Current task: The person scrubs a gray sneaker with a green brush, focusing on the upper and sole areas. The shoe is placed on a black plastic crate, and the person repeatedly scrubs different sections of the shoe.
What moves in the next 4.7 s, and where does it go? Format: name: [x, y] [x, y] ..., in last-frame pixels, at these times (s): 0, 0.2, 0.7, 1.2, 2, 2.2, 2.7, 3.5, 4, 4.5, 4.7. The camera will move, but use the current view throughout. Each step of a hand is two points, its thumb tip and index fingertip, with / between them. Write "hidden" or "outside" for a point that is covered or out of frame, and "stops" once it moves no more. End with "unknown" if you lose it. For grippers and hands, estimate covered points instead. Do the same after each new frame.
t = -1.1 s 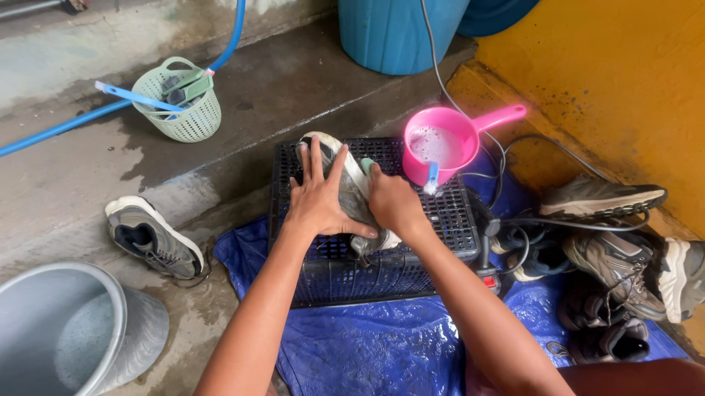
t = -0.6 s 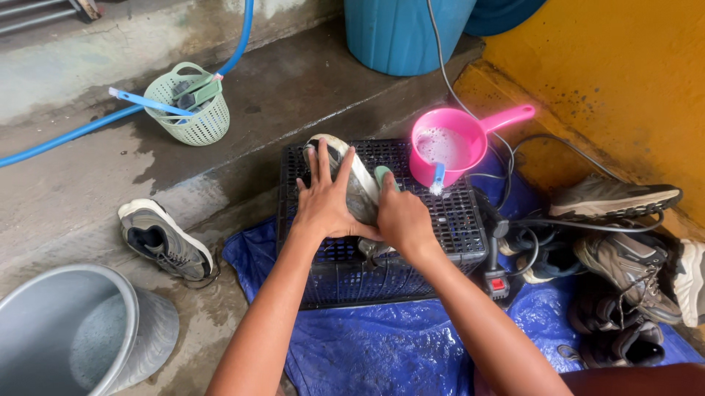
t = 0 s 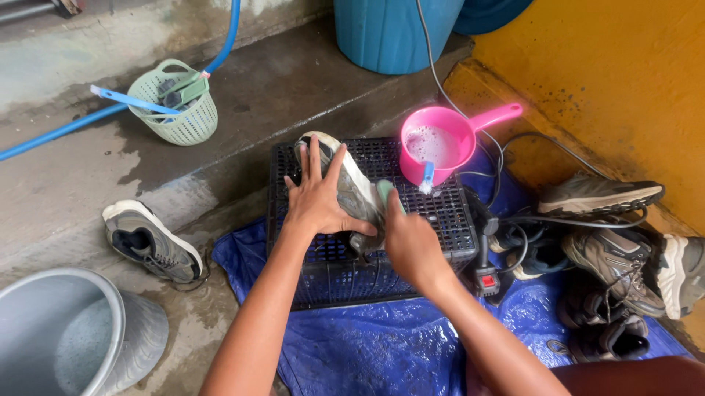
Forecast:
green scrub brush: [388, 196] [389, 200] [384, 197] [373, 188] [369, 192] [346, 154] [338, 147] [346, 153] [331, 138] [322, 131] [340, 164]
gray sneaker with white sole: [351, 194] [352, 191] [349, 191] [346, 191] [342, 190] [343, 194] [342, 192] [341, 193] [338, 197] [338, 200] [334, 195]
left hand: [379, 238]/[343, 146] [382, 236]/[345, 147] [379, 240]/[341, 148] [378, 240]/[342, 147] [370, 238]/[323, 144] [373, 241]/[322, 146] [372, 240]/[321, 145] [369, 244]/[320, 147] [364, 246]/[315, 150] [365, 248]/[317, 149] [362, 242]/[315, 148]
right hand: [394, 223]/[394, 192] [389, 227]/[394, 196] [382, 221]/[390, 191] [366, 217]/[379, 182] [367, 217]/[373, 186] [347, 173]/[348, 146] [342, 163]/[338, 139] [349, 168]/[348, 147] [336, 152]/[334, 134] [325, 148]/[323, 126] [346, 185]/[344, 161]

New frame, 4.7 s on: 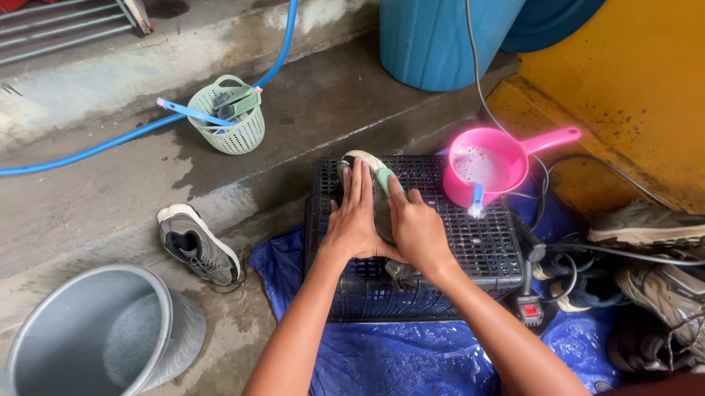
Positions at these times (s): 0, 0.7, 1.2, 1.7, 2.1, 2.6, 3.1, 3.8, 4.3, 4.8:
green scrub brush: [388, 183] [362, 150] [376, 162] [387, 180] [392, 187] [368, 158] [370, 149] [389, 190] [381, 160] [374, 153]
right hand: [393, 203]/[392, 179] [362, 163]/[361, 143] [377, 179]/[376, 156] [390, 198]/[389, 175] [394, 208]/[394, 184] [371, 174]/[367, 153] [370, 163]/[368, 142] [391, 209]/[391, 184] [384, 179]/[382, 156] [377, 167]/[375, 149]

